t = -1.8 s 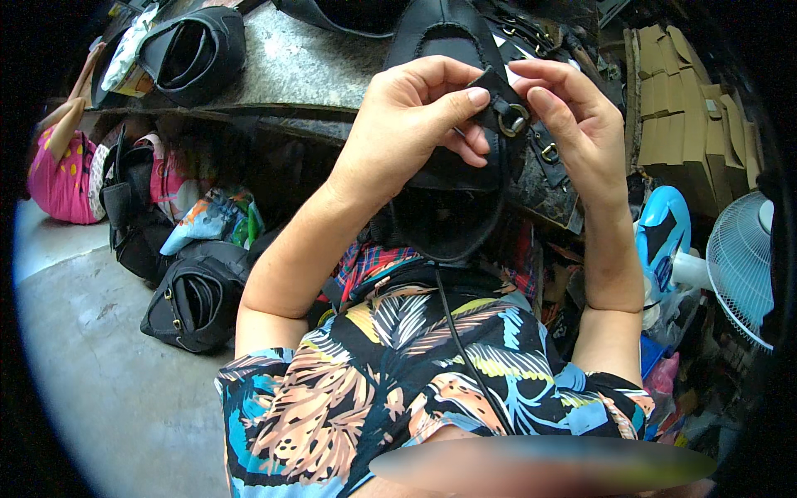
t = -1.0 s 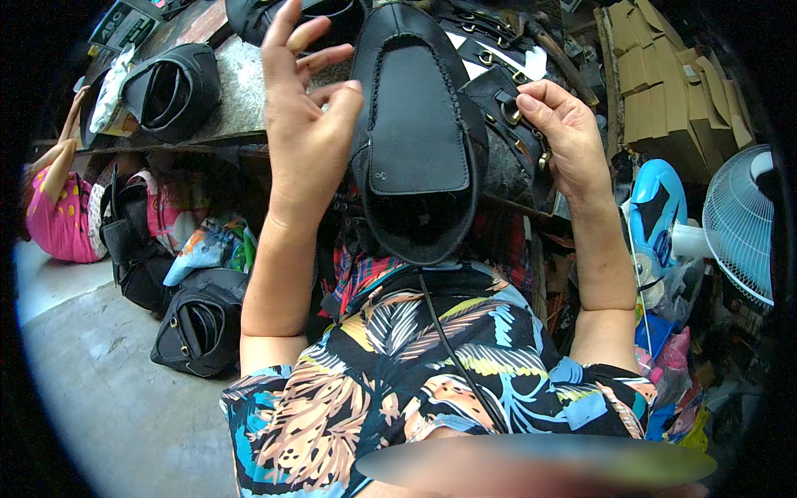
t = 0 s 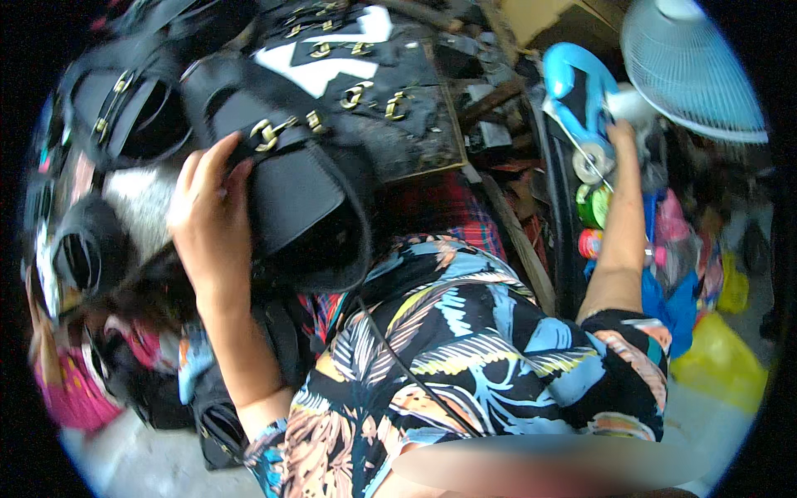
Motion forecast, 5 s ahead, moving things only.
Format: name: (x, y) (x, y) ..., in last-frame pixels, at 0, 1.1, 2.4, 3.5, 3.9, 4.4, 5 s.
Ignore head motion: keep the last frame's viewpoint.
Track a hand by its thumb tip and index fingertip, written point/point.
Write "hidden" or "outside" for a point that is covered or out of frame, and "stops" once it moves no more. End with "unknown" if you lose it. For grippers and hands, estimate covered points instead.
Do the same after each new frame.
black leather strap with brass horsebit buckle: (286, 127) (264, 140) (281, 126) (240, 186) (253, 183) (268, 157) (295, 121)
blue-handled scissors: (590, 102) (355, 99) (583, 97) (557, 113) (557, 113) (557, 113) hidden
left hand: (240, 165)/(234, 136) (244, 145)/(236, 136) (269, 152)/(258, 101) (239, 220)/(225, 181) (254, 197)/(233, 145) (259, 199)/(237, 164) (203, 219)/(208, 191)
right hand: (604, 122)/(612, 123) (436, 101)/(412, 58) (583, 102)/(590, 111) (308, 119)/(268, 67) (320, 116)/(291, 82) (294, 106)/(276, 95) (307, 130)/(293, 114)

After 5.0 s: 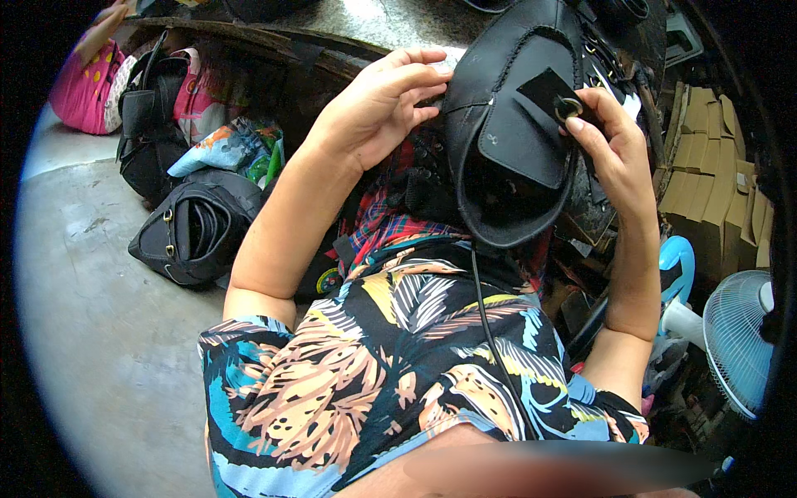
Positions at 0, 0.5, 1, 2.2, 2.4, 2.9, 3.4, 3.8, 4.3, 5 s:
black leather strap with brass horsebit buckle: (567, 106) (612, 105) (616, 145) (590, 133) (593, 128) (592, 134) (585, 126) (583, 128) (574, 122) (554, 89)
black leather loafer upper: (513, 127) (543, 134) (570, 113) (551, 131) (553, 120) (555, 116) (551, 112) (551, 116) (538, 119) (511, 112)
left hand: (437, 66)/(449, 55) (508, 81)/(523, 76) (568, 51)/(572, 54) (589, 100)/(578, 48) (578, 83)/(574, 49) (562, 68)/(566, 49) (541, 43)/(556, 47) (548, 62)/(559, 63) (559, 106)/(553, 68) (485, 55)/(498, 47)
right hand: (571, 122)/(567, 100) (613, 118)/(608, 97) (618, 130)/(612, 146) (586, 111)/(608, 134) (582, 111)/(601, 128) (582, 111)/(599, 135) (578, 100)/(597, 125) (575, 101)/(591, 127) (568, 97)/(587, 119) (578, 97)/(572, 96)

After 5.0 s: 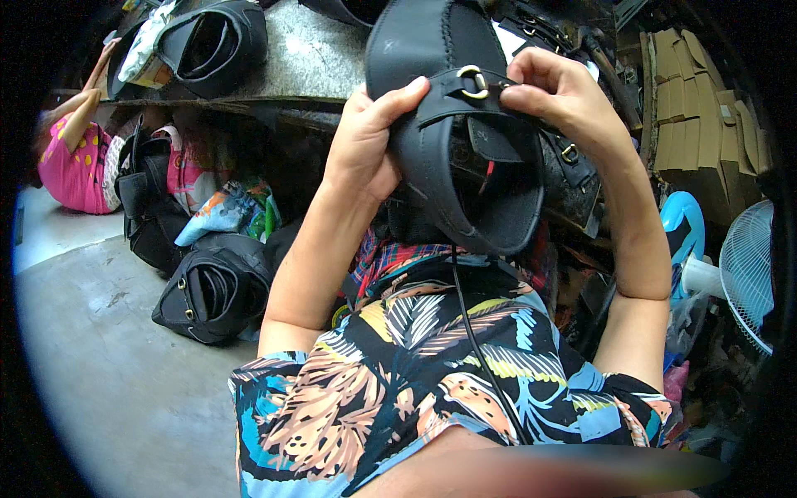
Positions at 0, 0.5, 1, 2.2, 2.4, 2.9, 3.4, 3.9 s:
black leather strap with brass horsebit buckle: (488, 90) (440, 83) (393, 150) (425, 125) (430, 124) (442, 123) (435, 120) (435, 129)
black leather loafer upper: (458, 124) (479, 102) (469, 106) (460, 124) (460, 119) (459, 127) (458, 128) (454, 122)
left hand: (413, 80)/(427, 66) (388, 68)/(378, 27) (411, 162)/(418, 124) (441, 121)/(431, 111) (441, 115)/(432, 102) (445, 105)/(434, 96) (441, 108)/(437, 91) (449, 112)/(446, 99)
right hand: (511, 91)/(511, 90) (566, 120)/(530, 62) (510, 140)/(510, 79) (481, 147)/(492, 100) (479, 147)/(493, 104) (484, 142)/(476, 110) (486, 142)/(475, 108) (483, 147)/(472, 117)

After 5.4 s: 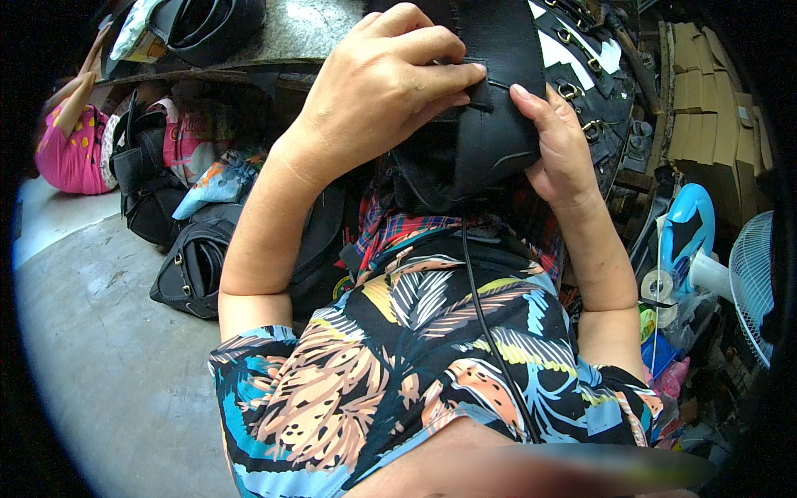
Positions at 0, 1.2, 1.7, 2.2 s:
black leather strap with brass horsebit buckle: (461, 97) (465, 82) (466, 91) (441, 61)
black leather loafer upper: (476, 97) (470, 81) stops
left hand: (458, 94)/(484, 71) (437, 108)/(472, 94) (445, 93)/(467, 69) (425, 61)/(417, 18)
right hand: (515, 88)/(492, 72) (486, 106)/(478, 81) (490, 87)/(480, 75) (510, 71)/(497, 58)

